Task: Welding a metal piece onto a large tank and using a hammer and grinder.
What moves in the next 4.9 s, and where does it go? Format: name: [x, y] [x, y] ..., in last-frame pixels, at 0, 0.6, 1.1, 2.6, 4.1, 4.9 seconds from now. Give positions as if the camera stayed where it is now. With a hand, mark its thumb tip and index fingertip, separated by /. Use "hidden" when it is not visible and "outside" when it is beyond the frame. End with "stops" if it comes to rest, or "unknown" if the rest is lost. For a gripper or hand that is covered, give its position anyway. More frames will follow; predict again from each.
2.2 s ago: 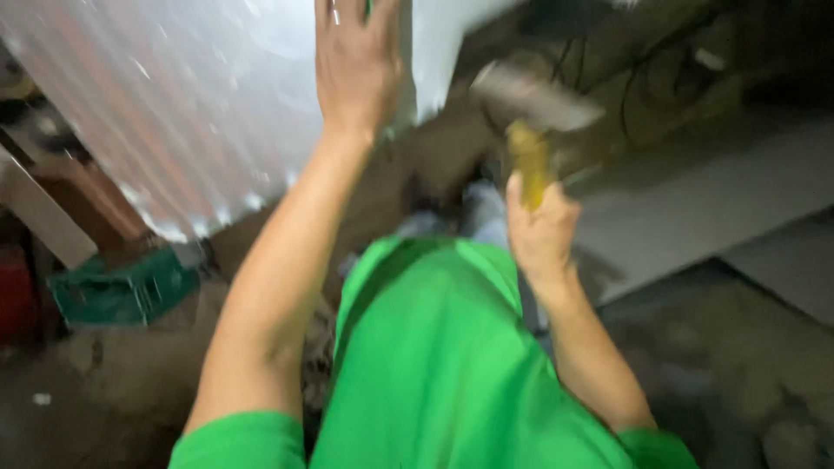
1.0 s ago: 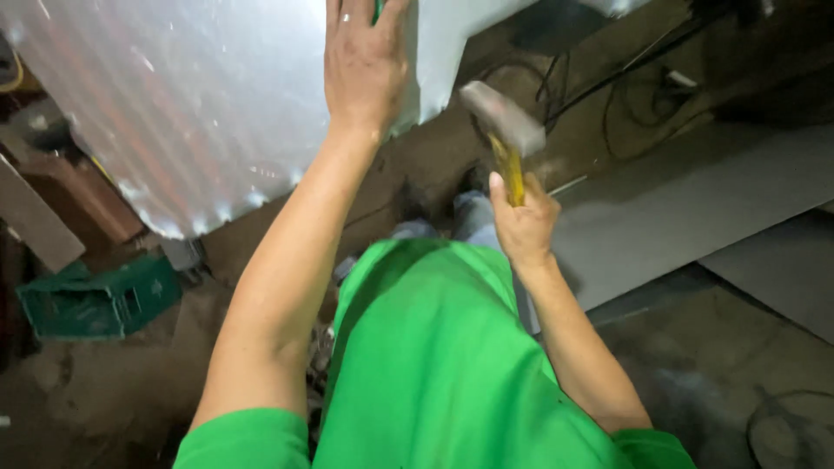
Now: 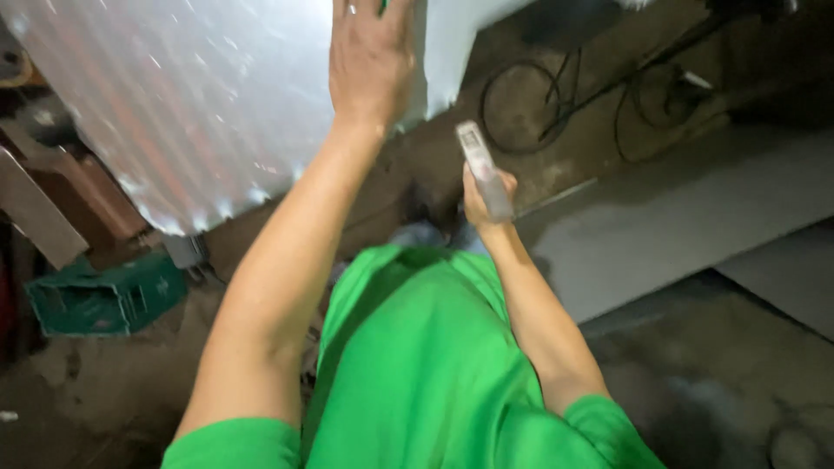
hammer with yellow handle: [485, 176] [572, 153] [544, 118] [627, 91] [639, 112] [598, 149]
flathead screwdriver with green handle: [383, 8] [399, 9] [392, 13] [514, 36] outside hidden
left hand: [395, 23]/outside [460, 70]/outside [415, 41]/[417, 11] [545, 29]/[517, 5] [547, 5]/outside unknown
right hand: [464, 161]/[467, 168] [543, 173]/[548, 190] [540, 145]/[552, 152] [619, 120]/[631, 136] [626, 138]/[635, 149] [582, 166]/[586, 187]

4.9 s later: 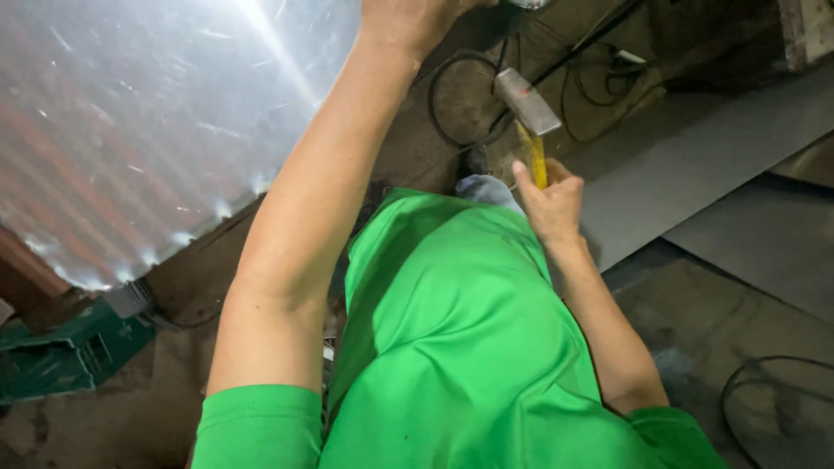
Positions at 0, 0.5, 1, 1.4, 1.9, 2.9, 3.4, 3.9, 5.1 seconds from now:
hammer with yellow handle: [534, 146] outside outside outside hidden hidden hidden hidden hidden
flathead screwdriver with green handle: hidden hidden outside outside outside hidden hidden [398, 252] [393, 246]
black electrode holder with welding rod: hidden hidden hidden hidden [709, 141] [469, 264] [449, 268] [425, 262] [418, 252]
right hand: [519, 165]/[527, 185] outside outside outside [722, 137]/[717, 132] [443, 271]/[441, 274] [431, 272]/[446, 260] [404, 267]/[430, 250] [399, 258]/[415, 249]

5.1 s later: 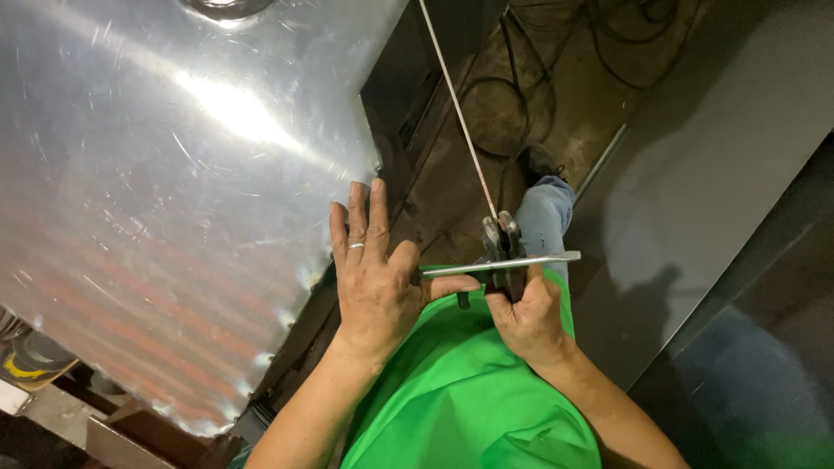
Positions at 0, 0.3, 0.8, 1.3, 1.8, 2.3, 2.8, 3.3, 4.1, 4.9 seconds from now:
right hand: [486, 282]/[500, 264] [487, 282]/[500, 264] [488, 282]/[499, 266] [488, 284]/[498, 265] [488, 282]/[498, 266] [490, 282]/[500, 265] [492, 285]/[507, 245] [489, 284]/[502, 268] [492, 286]/[508, 253] [495, 282]/[512, 256]

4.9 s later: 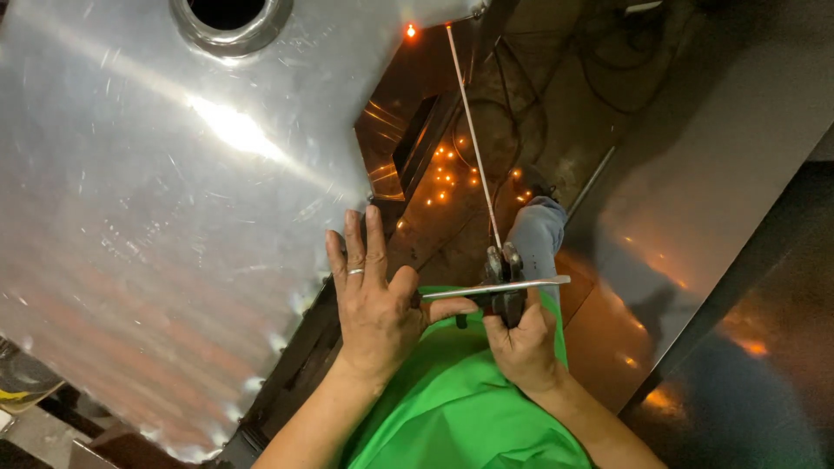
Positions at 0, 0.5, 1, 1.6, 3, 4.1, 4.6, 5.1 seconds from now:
flathead screwdriver with green handle: [467, 290] [468, 288] [465, 289] [465, 287] [468, 285] [349, 174] [304, 130] [165, 205]
black electrode holder with welding rod: [506, 289] [505, 286] [505, 285] [506, 283] [518, 284] [333, 96] [273, 81] [187, 181]
left hand: [470, 305]/[400, 291] [472, 301]/[401, 293] [470, 301]/[400, 293] [471, 297]/[399, 293] [475, 291]/[402, 290] [395, 209]/[399, 187] [376, 121]/[356, 120] [277, 177]/[270, 181]
right hand: [485, 306]/[502, 280] [486, 304]/[503, 281] [487, 303]/[502, 283] [485, 297]/[510, 249] [495, 300]/[522, 254] [359, 147]/[356, 95] [308, 65]/[336, 69] outside

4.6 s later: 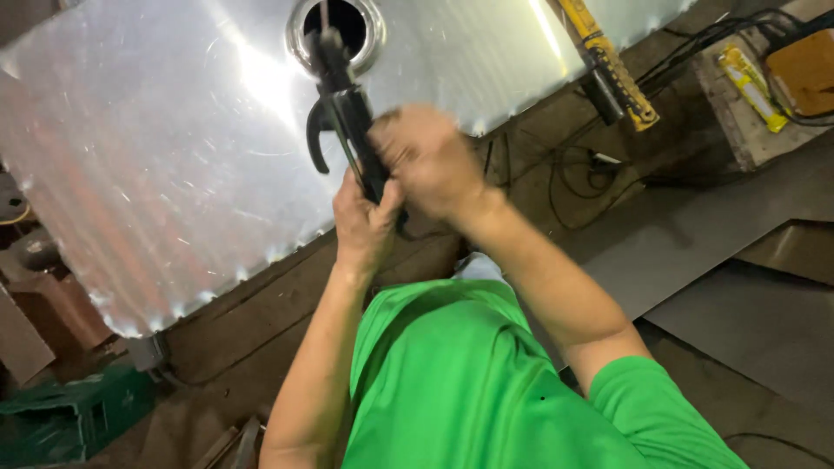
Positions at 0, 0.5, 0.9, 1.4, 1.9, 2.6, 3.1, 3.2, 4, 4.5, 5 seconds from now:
hammer with yellow handle: [593, 36] [507, 132] [454, 192] [456, 196] [478, 196] [507, 210] [512, 194] [505, 198] [489, 176] [492, 116] [484, 150]
flathead screwdriver with green handle: [349, 154] [236, 152] [276, 185] [288, 172] [290, 175] [280, 184] [282, 187] [280, 187] [282, 182] [289, 188] [290, 189]
black electrode holder with welding rod: [349, 124] [258, 144] [292, 177] [305, 169] [305, 170] stops
left hand: [395, 172]/[382, 162] [315, 170]/[308, 168] [330, 206]/[322, 207] stops
right hand: [377, 134]/[388, 137] [569, 58]/[572, 64] [451, 208]/[463, 219] [447, 200]/[459, 209] [484, 207]/[500, 212] [511, 213]/[537, 203] [512, 210]/[544, 206] [513, 208]/[540, 201] [494, 196]/[518, 188] [459, 139]/[491, 111] [450, 127]/[476, 107]

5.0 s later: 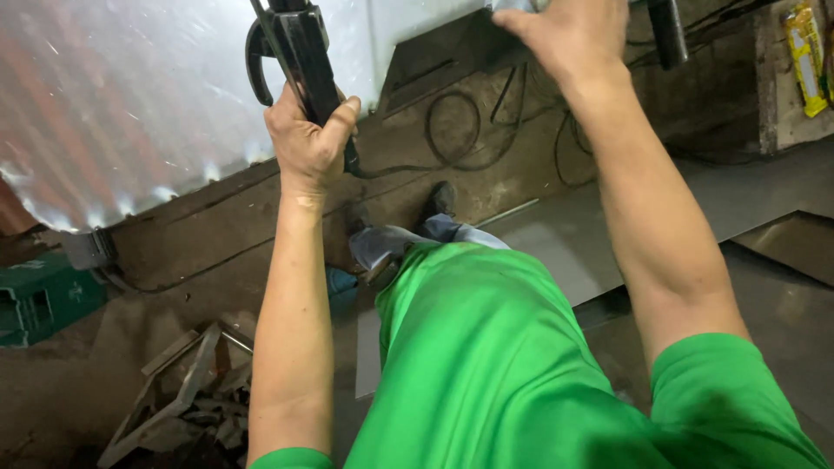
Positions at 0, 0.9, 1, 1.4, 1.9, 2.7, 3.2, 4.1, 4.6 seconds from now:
hammer with yellow handle: [554, 60] [516, 137] [540, 96] [549, 102] [568, 115] [565, 109] [546, 148] [566, 129] [553, 121]
flathead screwdriver with green handle: [287, 68] [268, 65] [270, 67] [277, 71] [267, 72] [270, 63] [264, 72] [268, 73] [274, 73]
right hand: [505, 23]/[547, 1] [518, 147]/[551, 140] [527, 124]/[563, 125] [538, 127]/[576, 126] [552, 141]/[593, 142] [555, 132]/[584, 139] [545, 161]/[578, 160] [558, 148]/[600, 143] [547, 140]/[576, 145]

